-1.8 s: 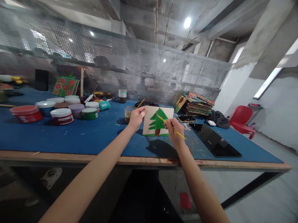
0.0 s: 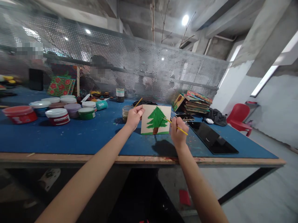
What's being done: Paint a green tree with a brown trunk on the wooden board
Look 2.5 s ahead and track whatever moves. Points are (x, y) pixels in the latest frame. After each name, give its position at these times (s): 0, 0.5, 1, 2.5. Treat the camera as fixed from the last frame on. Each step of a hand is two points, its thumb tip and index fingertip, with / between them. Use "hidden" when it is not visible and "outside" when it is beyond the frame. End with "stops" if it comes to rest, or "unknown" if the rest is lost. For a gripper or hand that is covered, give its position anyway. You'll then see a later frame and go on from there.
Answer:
yellow paintbrush: (176, 126) (168, 130) (162, 134) (170, 130)
right hand: (174, 119)/(174, 128) (160, 125)/(162, 128) (154, 129)/(159, 134) (165, 123)/(166, 132)

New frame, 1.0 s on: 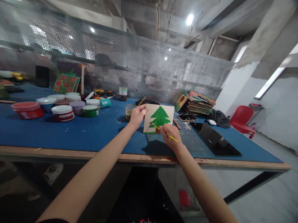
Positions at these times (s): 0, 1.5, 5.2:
yellow paintbrush: (165, 133) (173, 129) (177, 128)
right hand: (158, 128)/(162, 133) (168, 123)/(169, 132) (173, 121)/(170, 128)

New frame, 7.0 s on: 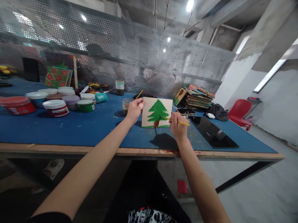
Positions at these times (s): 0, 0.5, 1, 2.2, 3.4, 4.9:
yellow paintbrush: (177, 121) (178, 121) (179, 119) (183, 117) (178, 110) (128, 92)
right hand: (174, 113)/(170, 121) (175, 113)/(171, 121) (178, 111)/(173, 119) (183, 110)/(177, 118) (173, 103)/(175, 108) (122, 86)/(128, 90)

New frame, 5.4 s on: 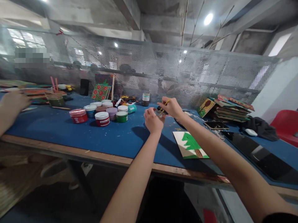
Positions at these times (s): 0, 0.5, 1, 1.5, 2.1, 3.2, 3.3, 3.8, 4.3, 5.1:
yellow paintbrush: (164, 105) (165, 108) (167, 111) (179, 105) (218, 115) (218, 130) (214, 131) stops
right hand: (159, 103)/(165, 107) (155, 111)/(158, 111) (162, 112)/(166, 114) (175, 102)/(178, 106) (210, 113)/(210, 112) (212, 124)/(215, 130) (208, 125)/(212, 130) stops

